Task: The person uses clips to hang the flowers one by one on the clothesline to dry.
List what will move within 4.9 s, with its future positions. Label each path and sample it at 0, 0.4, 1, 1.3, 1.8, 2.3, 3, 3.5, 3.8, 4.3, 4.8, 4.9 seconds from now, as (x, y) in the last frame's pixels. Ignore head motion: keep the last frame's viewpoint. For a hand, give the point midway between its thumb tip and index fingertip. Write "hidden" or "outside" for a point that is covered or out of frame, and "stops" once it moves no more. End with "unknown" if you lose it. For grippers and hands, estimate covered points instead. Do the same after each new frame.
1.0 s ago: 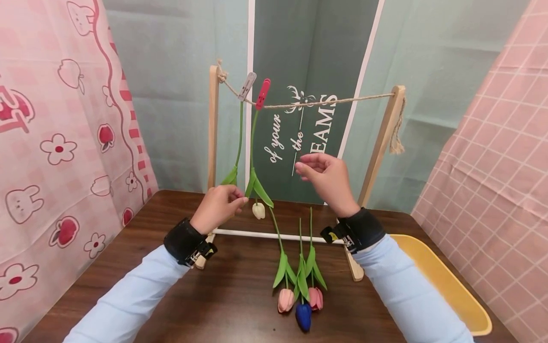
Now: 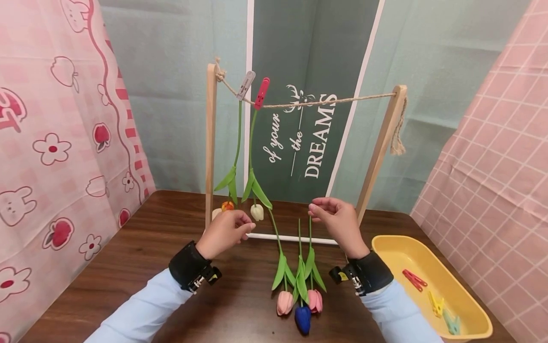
left hand: (257, 230) (263, 241) (266, 247) (267, 250) (267, 255) stops
right hand: (317, 205) (320, 219) (325, 232) (327, 235) (327, 235) (330, 234) (352, 227) (387, 224) (408, 230) (417, 251) (416, 269) (416, 272)

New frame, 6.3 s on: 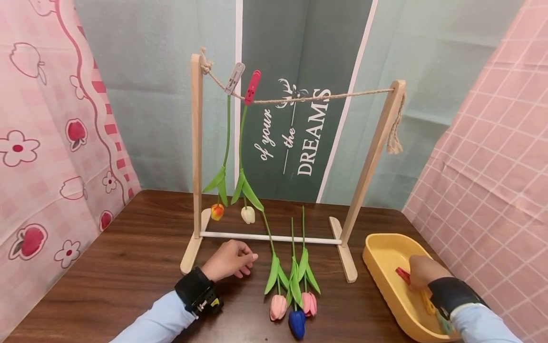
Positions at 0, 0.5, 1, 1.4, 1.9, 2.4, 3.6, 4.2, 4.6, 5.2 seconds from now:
red clothespin: hidden hidden hidden (404, 240) (389, 228) (364, 226) (333, 228) stops

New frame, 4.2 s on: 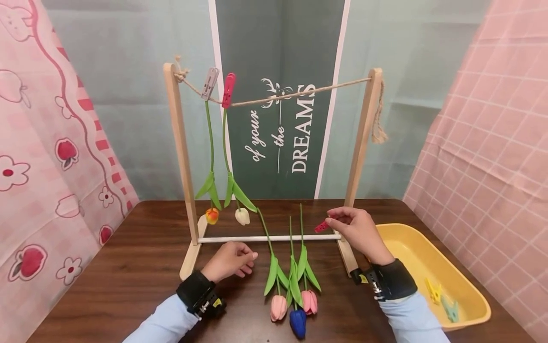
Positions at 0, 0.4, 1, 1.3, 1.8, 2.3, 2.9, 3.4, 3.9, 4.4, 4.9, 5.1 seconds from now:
red clothespin: (324, 226) (324, 226) (322, 227) (321, 228) (320, 229) (319, 229) (318, 228) (314, 217) (309, 187) (293, 150) (283, 120) (278, 104)
pale pink tulip: (274, 264) (274, 264) (275, 265) (274, 265) (273, 260) (271, 245) (272, 234) (271, 216) (268, 198) (265, 186) (263, 182) (263, 181)
left hand: (260, 261) (272, 257) (282, 261) (281, 263) (281, 256) (280, 243) (281, 236) (280, 225) (276, 210) (273, 199) (271, 194) (271, 194)
right hand: (334, 220) (334, 220) (333, 221) (332, 223) (330, 224) (329, 224) (327, 223) (326, 211) (322, 177) (307, 138) (298, 106) (292, 90)

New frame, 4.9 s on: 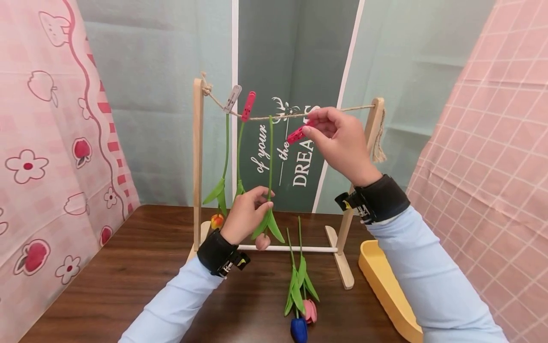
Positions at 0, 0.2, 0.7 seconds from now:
red clothespin: (298, 134) (295, 120) (283, 107)
right hand: (312, 123) (308, 109) (297, 92)

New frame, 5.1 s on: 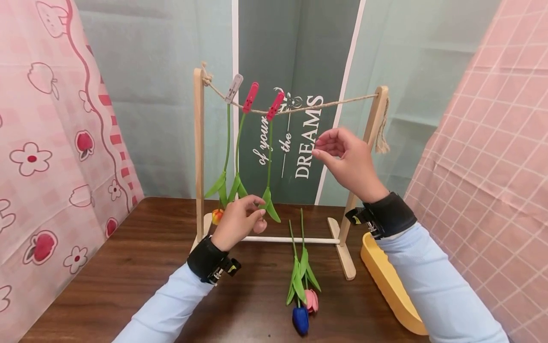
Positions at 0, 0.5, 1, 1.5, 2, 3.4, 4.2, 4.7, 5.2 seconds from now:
left hand: (270, 210) (273, 217) (275, 225) (277, 232) (283, 245) (287, 264) stops
right hand: (324, 146) (327, 169) (328, 190) (332, 206) (331, 219) (332, 246) (343, 251) (377, 241) (404, 252)

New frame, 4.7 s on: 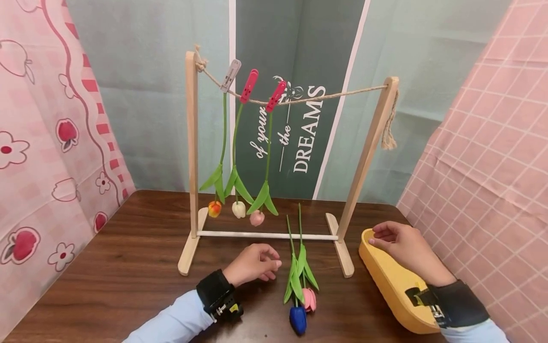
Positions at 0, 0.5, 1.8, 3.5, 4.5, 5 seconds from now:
yellow clothespin: (426, 295) (426, 295) hidden hidden hidden (413, 269)
right hand: (378, 241) (406, 252) (420, 280) (431, 289) (429, 278) (425, 272)

